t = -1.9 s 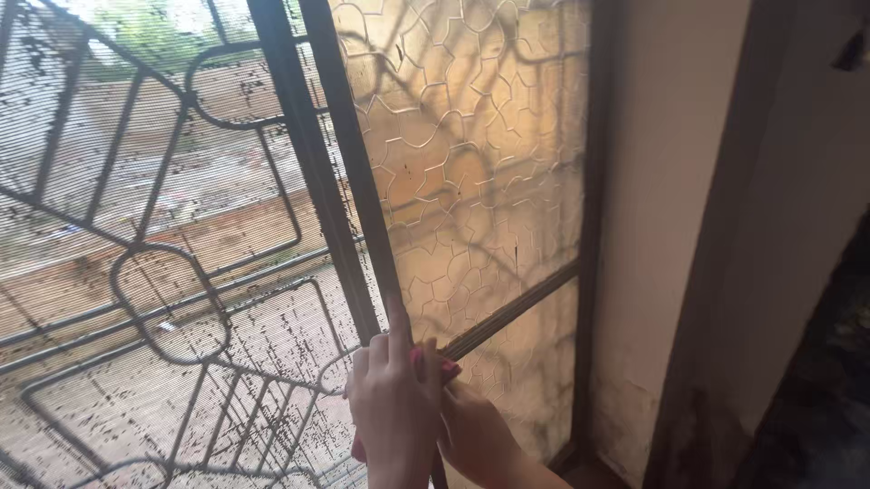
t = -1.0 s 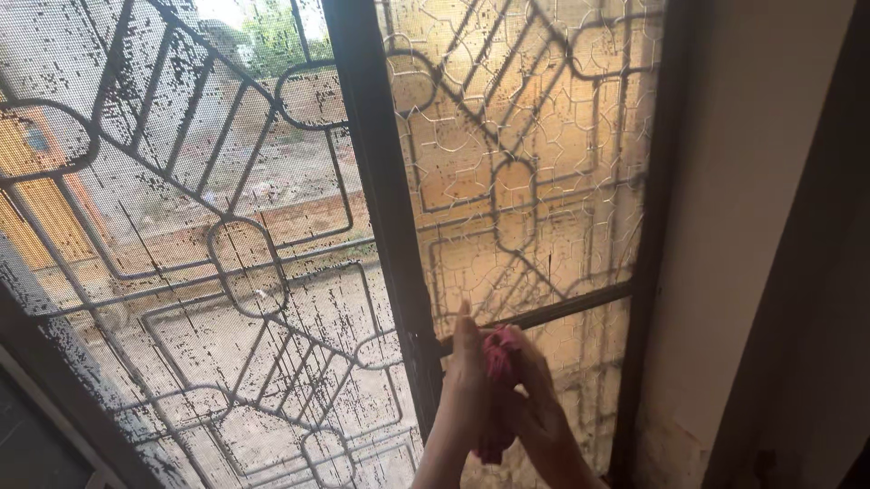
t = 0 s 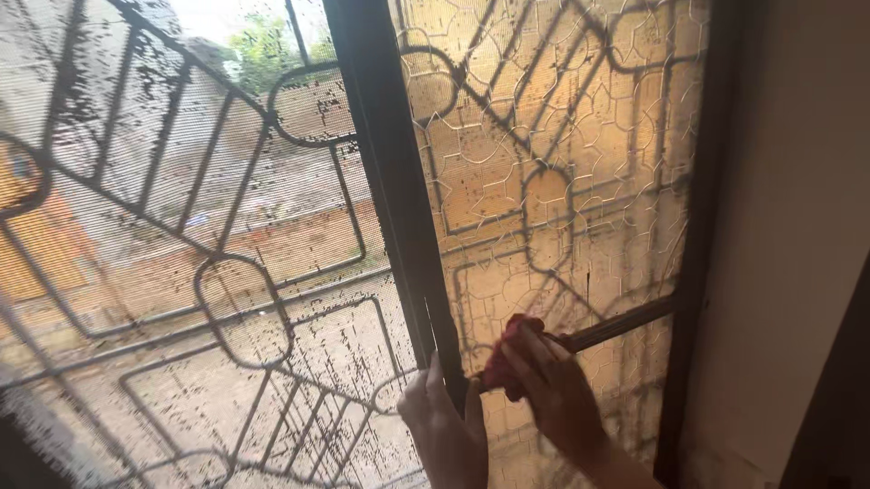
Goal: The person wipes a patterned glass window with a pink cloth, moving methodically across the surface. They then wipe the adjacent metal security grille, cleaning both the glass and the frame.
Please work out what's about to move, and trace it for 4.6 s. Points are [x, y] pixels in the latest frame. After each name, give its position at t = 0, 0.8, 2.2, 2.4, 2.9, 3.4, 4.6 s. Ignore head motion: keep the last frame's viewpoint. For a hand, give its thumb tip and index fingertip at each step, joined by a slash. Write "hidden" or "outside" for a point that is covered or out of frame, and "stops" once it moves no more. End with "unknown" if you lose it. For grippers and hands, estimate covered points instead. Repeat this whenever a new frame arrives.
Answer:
pink cloth: [517, 353] [529, 337] [567, 313] [657, 256] [578, 292] [670, 238] [562, 325]
framed patterned glass window panel: [560, 231] [559, 222] [584, 223] stops
left hand: [474, 386]/[434, 358] [481, 384]/[440, 358] [503, 375]/[464, 354] [504, 373]/[466, 354] [504, 376]/[466, 356] [502, 382]/[460, 353] [498, 378]/[456, 354]
right hand: [516, 366]/[511, 341] [522, 337]/[515, 356] [583, 313]/[570, 301] [626, 272]/[617, 257] [581, 296]/[568, 291] [655, 241]/[636, 247] [552, 333]/[542, 324]

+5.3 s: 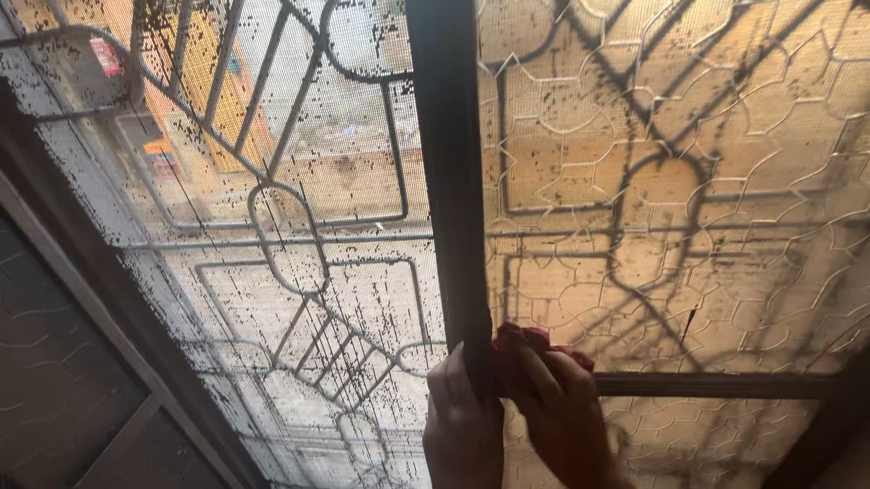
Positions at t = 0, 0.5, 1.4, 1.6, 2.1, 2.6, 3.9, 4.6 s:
pink cloth: [523, 353] [737, 348] [828, 372] [816, 371] [524, 367] [840, 337] [623, 312] [530, 336]
framed patterned glass window panel: [673, 234] [665, 236] [655, 241] [659, 238] [663, 241] [667, 245] [669, 245] [682, 247]
right hand: [506, 379]/[505, 343] [699, 365]/[703, 344] [797, 397]/[805, 375] [783, 388]/[798, 362] [511, 387]/[509, 363] [807, 345]/[808, 322] [597, 338]/[593, 302] [507, 346]/[501, 337]

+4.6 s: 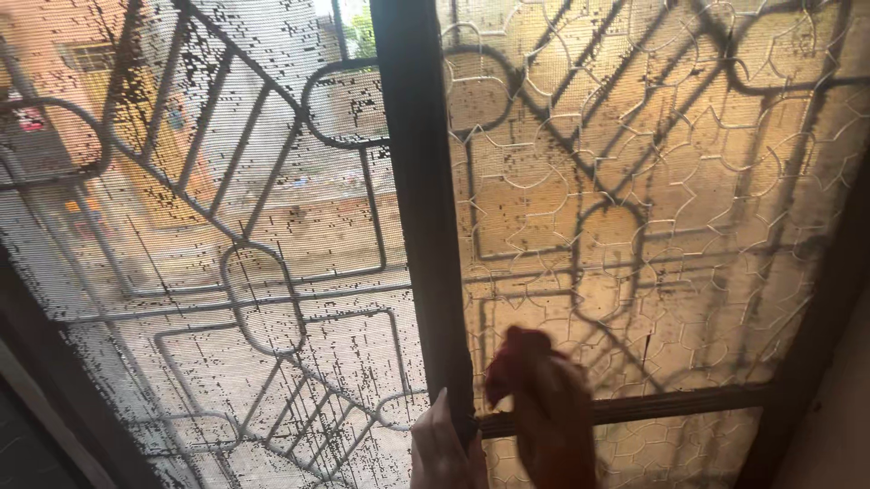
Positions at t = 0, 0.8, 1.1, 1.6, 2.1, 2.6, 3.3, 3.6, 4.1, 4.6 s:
pink cloth: [519, 359] [490, 311] [473, 181] [463, 340] [495, 255] [545, 275] [545, 313] [497, 292] [492, 347] [536, 334]
framed patterned glass window panel: [628, 274] [630, 277] [631, 278] [630, 277] [635, 276] [632, 276] [629, 274] [621, 277] [604, 273] [590, 271]
left hand: [478, 436]/[439, 392] [482, 443]/[443, 390] [485, 440]/[444, 393] [476, 425]/[442, 394] [483, 439]/[445, 397] [480, 436]/[442, 395] [479, 432]/[441, 395] [472, 438]/[435, 394] [456, 426]/[440, 371] [426, 425]/[434, 360]
right hand: [500, 370]/[494, 362] [481, 326]/[475, 311] [458, 214]/[453, 180] [459, 378]/[450, 349] [492, 306]/[478, 268] [523, 286]/[505, 277] [538, 326]/[521, 290] [486, 305]/[474, 293] [485, 381]/[475, 342] [523, 361]/[523, 322]

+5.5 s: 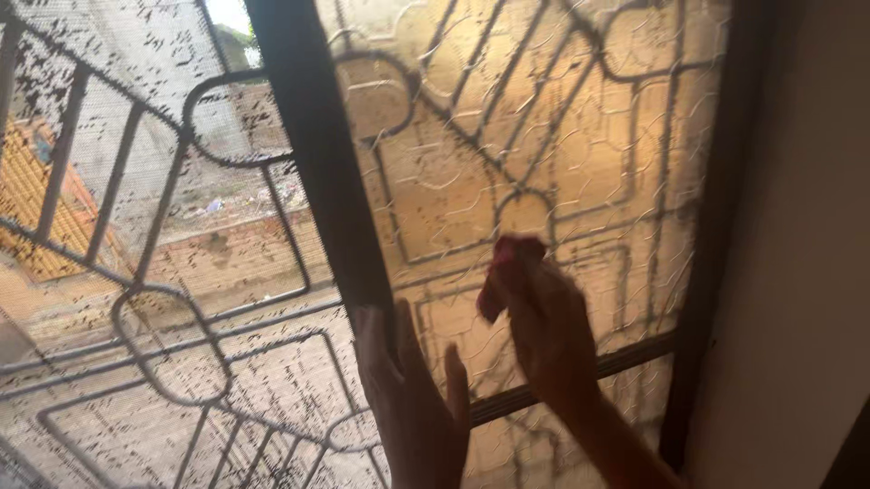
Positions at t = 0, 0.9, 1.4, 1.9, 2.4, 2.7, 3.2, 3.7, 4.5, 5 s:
pink cloth: [508, 269] [682, 208] [671, 195] [715, 182] [687, 273] [679, 321] [531, 301] [573, 186] [448, 257] [437, 142]
left hand: [450, 358]/[400, 316] [437, 331]/[390, 302] [442, 350]/[428, 316] [455, 340]/[454, 312] [457, 341]/[457, 318] [461, 343]/[459, 322] [459, 344]/[459, 317] [467, 353]/[450, 325] [463, 363]/[432, 332] [473, 359]/[447, 329]
right hand: [505, 294]/[497, 260] [658, 230]/[660, 201] [658, 237]/[659, 202] [694, 226]/[702, 187] [676, 312]/[681, 274] [664, 345]/[672, 316] [572, 278]/[566, 253] [542, 182]/[528, 173] [396, 278]/[381, 241] [373, 205]/[367, 141]

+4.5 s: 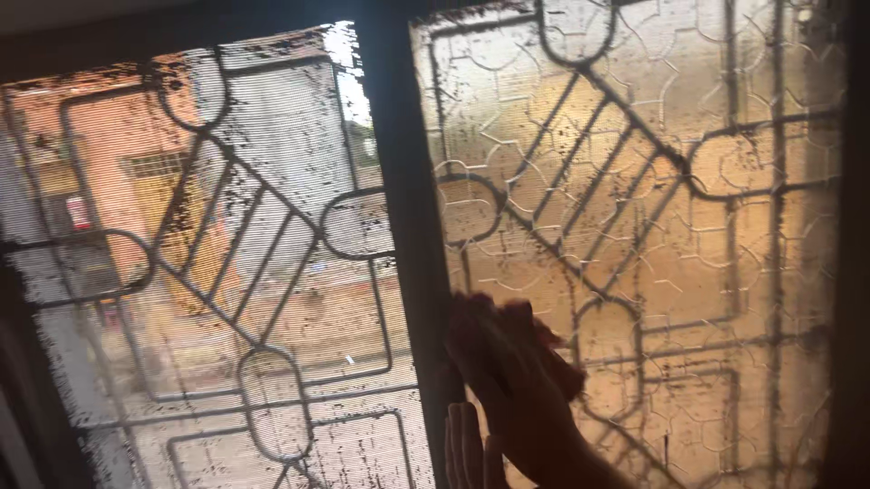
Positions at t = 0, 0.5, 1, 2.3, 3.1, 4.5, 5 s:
pink cloth: [506, 340] [501, 245] [559, 403] [540, 94] [596, 207] [614, 239] [742, 297]
left hand: [525, 454]/[497, 414] [536, 452]/[512, 414] [527, 441]/[503, 405] [540, 109]/[564, 64] [590, 213]/[590, 184] [620, 243]/[629, 218] [708, 263]/[712, 248]
right hand: [459, 351]/[452, 318] [447, 289]/[446, 242] [564, 443]/[547, 406] [561, 387]/[567, 336] [563, 391]/[566, 348] unknown

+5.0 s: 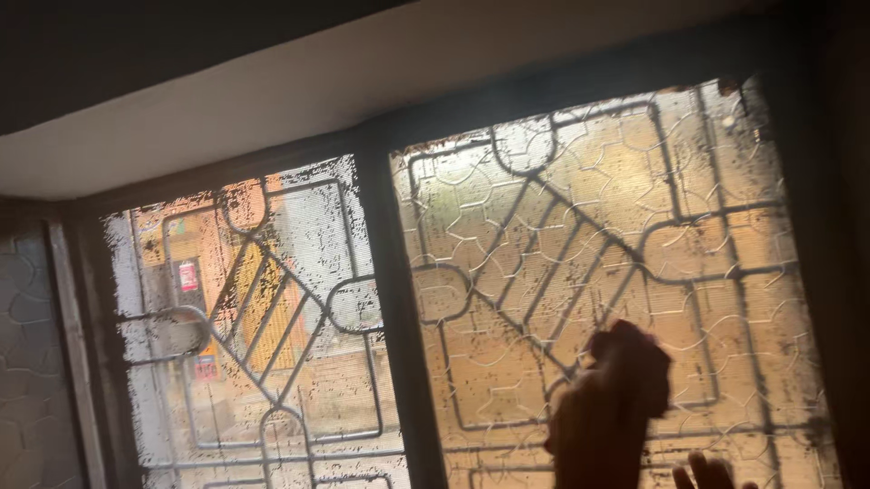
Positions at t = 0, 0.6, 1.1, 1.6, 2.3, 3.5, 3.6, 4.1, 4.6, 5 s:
pink cloth: [631, 361] [674, 369] [687, 273] [657, 208] [750, 227] [652, 427] [593, 377] [589, 488] outside outside
left hand: [598, 331]/[605, 319] [687, 365]/[695, 350] [677, 283]/[693, 275] [664, 232]/[692, 226] [744, 265]/[778, 231] [666, 420]/[671, 411] [620, 385]/[623, 376] [603, 482]/[601, 453] outside outside

